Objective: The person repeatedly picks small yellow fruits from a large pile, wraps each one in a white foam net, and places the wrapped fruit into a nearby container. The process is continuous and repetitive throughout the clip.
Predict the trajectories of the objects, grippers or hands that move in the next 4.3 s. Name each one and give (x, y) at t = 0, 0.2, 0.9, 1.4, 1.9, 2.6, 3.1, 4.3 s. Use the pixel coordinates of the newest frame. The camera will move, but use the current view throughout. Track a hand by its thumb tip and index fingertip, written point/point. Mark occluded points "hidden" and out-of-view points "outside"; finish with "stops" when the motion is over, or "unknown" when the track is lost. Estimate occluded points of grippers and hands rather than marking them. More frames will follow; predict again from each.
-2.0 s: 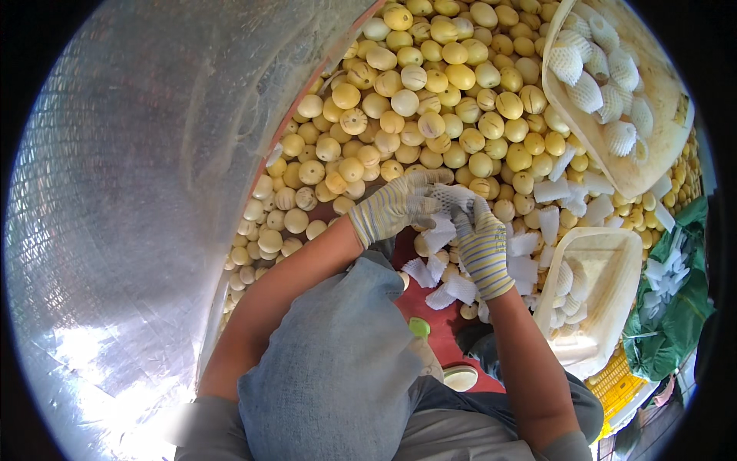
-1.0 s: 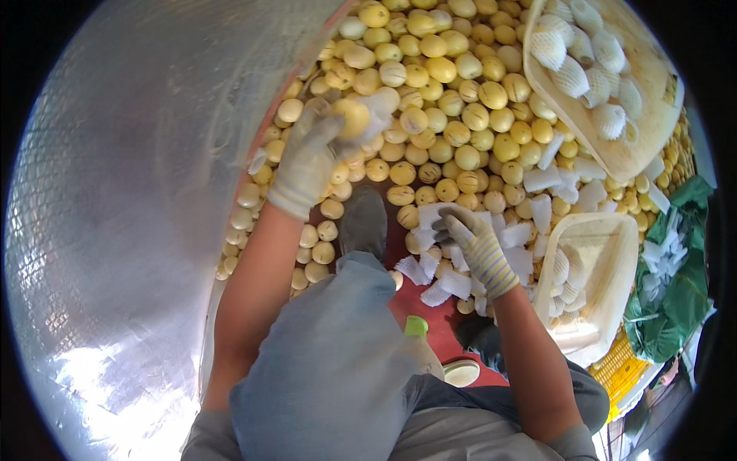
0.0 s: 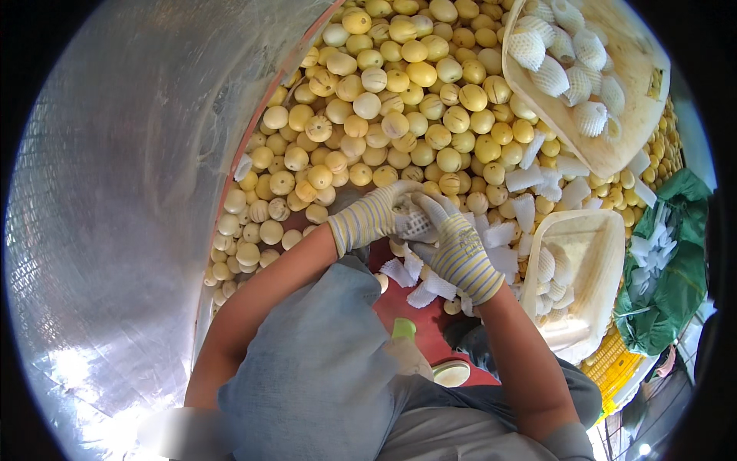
white foam net: (415, 220) (489, 233) hidden hidden hidden hidden hidden hidden
yellow fruit: (412, 219) (489, 233) hidden hidden hidden hidden hidden hidden
white foam net: (417, 219) (417, 219) (412, 218) (409, 210) (407, 212) (264, 179) (299, 175) (384, 219)
yellow fruit: (282, 182) (282, 182) (282, 182) (282, 182) (282, 182) (281, 182) (276, 176) (429, 218)
left hand: (420, 222)/(423, 190) (399, 208)/(402, 183) (399, 225)/(402, 208) (408, 208)/(409, 184) (403, 215)/(417, 190) (289, 193)/(275, 165) (264, 172)/(276, 156) (391, 196)/(388, 201)
right hand: (418, 242)/(421, 196) (489, 251)/(501, 213) (426, 231)/(427, 210) (420, 210)/(424, 198) (426, 195)/(420, 188) (430, 214)/(419, 214) (438, 216)/(425, 216) (432, 206)/(425, 197)

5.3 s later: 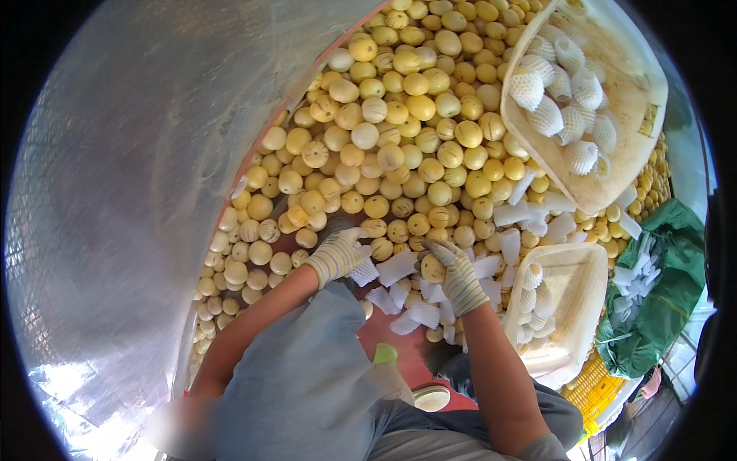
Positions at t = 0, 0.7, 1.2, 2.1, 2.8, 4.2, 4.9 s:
white foam net: (363, 271) (361, 274) hidden hidden (564, 433) (577, 321) (511, 288)
yellow fruit: (433, 267) (436, 277) (441, 280) (465, 295) outside hidden hidden
yellow fruit: (402, 207) (402, 207) (402, 207) (421, 224) outside hidden hidden
left hand: (368, 252)/(365, 235) (369, 253)/(365, 239) (385, 225)/(392, 210) (419, 241)/(416, 215) (571, 423)/(613, 410) (600, 333)/(633, 251) (469, 356)/(520, 260)
right hand: (433, 245)/(423, 242) (437, 256)/(429, 251) (443, 258)/(433, 255) (470, 273)/(453, 255) outside/(628, 442) (607, 453)/(622, 424) (516, 293)/(522, 260)

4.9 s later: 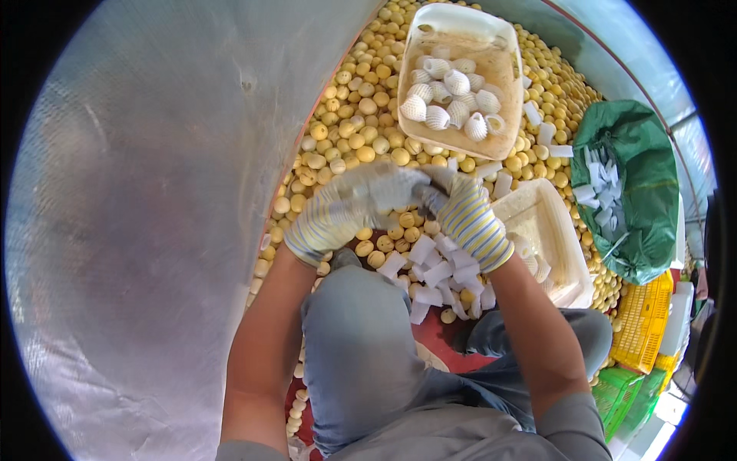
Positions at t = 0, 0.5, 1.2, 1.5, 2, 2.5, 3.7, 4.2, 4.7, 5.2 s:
white foam net: (403, 188) (294, 258) (338, 209) (375, 212) (384, 213) (396, 236) hidden hidden hidden hidden
yellow fruit: hidden hidden (327, 206) (360, 214) (372, 221) (394, 235) hidden hidden hidden hidden
left hand: (376, 201)/(394, 171) (312, 256)/(304, 248) (318, 200)/(321, 196) (342, 209)/(363, 193) (368, 223)/(374, 198) (398, 239)/(399, 228) (393, 261)/(394, 253) (391, 261)/(391, 244) (392, 264)/(392, 248) (389, 260)/(392, 240)
right hand: (420, 197)/(417, 184) (425, 306)/(426, 300) (416, 266)/(414, 266) (384, 212)/(367, 207) (389, 229)/(388, 206) (402, 251)/(398, 221) (401, 263)/(401, 252) (399, 260)/(394, 250) (400, 263)/(396, 256) (402, 262)/(400, 264)

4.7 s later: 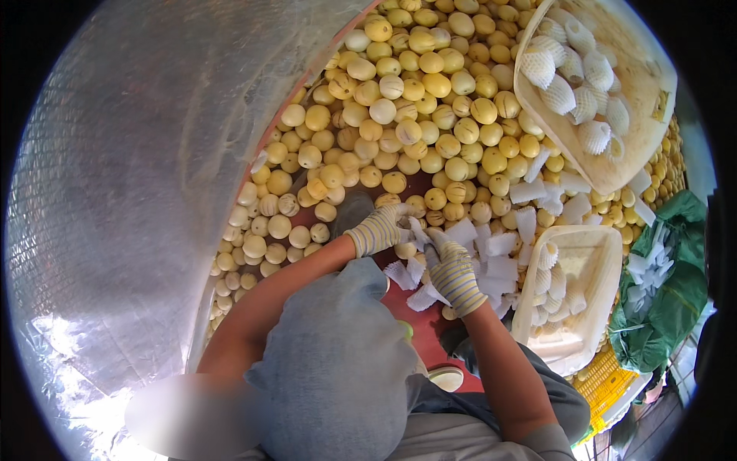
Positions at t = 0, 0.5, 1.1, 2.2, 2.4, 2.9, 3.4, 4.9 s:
white foam net: (419, 234) (426, 234) (399, 177) (476, 222) (468, 217) (444, 209) (517, 241) hidden
yellow fruit: (394, 182) (394, 182) hidden (442, 211) (438, 203) (435, 201) (508, 237) hidden
white foam net: (461, 232) (461, 232) (461, 232) (461, 232) (461, 232) (461, 232) (461, 232) (445, 223)
left hand: (417, 237)/(425, 214) (417, 237)/(430, 209) (402, 198)/(409, 185) (449, 218)/(468, 190) (448, 221)/(455, 188) (437, 211)/(444, 182) (436, 191)/(439, 186) (437, 223)/(436, 203)
right hand: (429, 246)/(428, 232) (432, 244)/(427, 241) (427, 252)/(424, 251) (479, 225)/(452, 195) (458, 219)/(462, 197) (446, 216)/(450, 192) (499, 248)/(513, 221) (445, 232)/(449, 213)

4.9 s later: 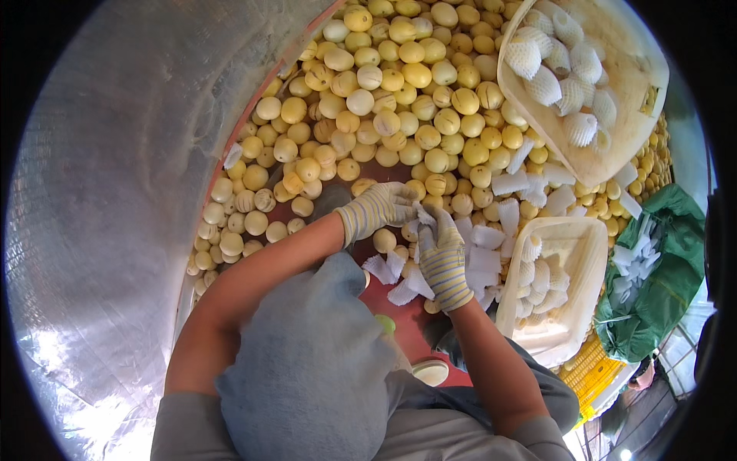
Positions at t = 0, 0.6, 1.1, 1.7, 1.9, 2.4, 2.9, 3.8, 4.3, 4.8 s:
white foam net: (424, 216) (410, 205) (378, 188) (384, 192) (371, 180) (384, 212) (433, 347) (349, 210) (401, 185) (395, 172)
pale yellow fruit: (387, 123) (387, 123) (387, 122) (429, 152) (430, 164) (397, 187) (417, 188) (420, 190) (438, 165) (435, 170)
left hand: (416, 215)/(415, 195) (403, 201)/(404, 180) (371, 181)/(369, 169) (373, 177)/(374, 170) (363, 169)/(362, 161) (397, 199)/(395, 187) (455, 374)/(460, 339) (349, 190)/(348, 184) (396, 164)/(400, 159) (396, 156)/(398, 148)
right hand: (424, 224)/(428, 205) (416, 212)/(418, 196) (391, 138)/(396, 108) (428, 169)/(431, 141) (428, 179)/(435, 149) (401, 205)/(412, 171) (411, 201)/(428, 180) (413, 195)/(422, 186) (442, 179)/(436, 158) (431, 189)/(442, 160)

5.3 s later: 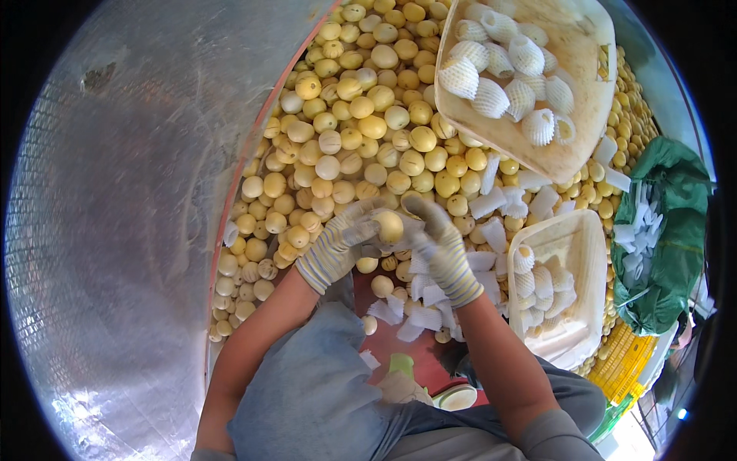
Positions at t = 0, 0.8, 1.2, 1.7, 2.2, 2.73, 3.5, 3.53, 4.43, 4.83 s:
white foam net: (403, 234) (380, 230) (512, 263) hidden hidden hidden hidden hidden hidden hidden
pale yellow fruit: (388, 226) (374, 227) (512, 263) hidden hidden hidden hidden hidden hidden hidden
white foam net: (487, 203) (487, 203) (487, 203) (485, 205) (416, 234) (401, 228) (383, 217) (381, 216) (411, 224) (395, 231)
yellow fruit: (423, 138) (423, 138) (423, 138) (423, 138) (423, 138) (423, 138) (421, 139) (422, 139) (390, 229) (381, 223)
left hand: (375, 222)/(385, 198) (390, 237)/(379, 211) (388, 239)/(389, 226) (389, 242)/(391, 231) (406, 244)/(405, 212) (392, 234)/(390, 199) (374, 221)/(370, 197) (373, 220)/(369, 197) (377, 236)/(397, 193) (397, 235)/(387, 193)
right hand: (409, 231)/(414, 198) (384, 256)/(385, 215) (502, 267)/(507, 249) (497, 216)/(494, 198) (420, 246)/(421, 234) (412, 235)/(416, 215) (426, 148)/(421, 122) (425, 149)/(423, 122) (423, 222)/(393, 198) (388, 243)/(385, 210)

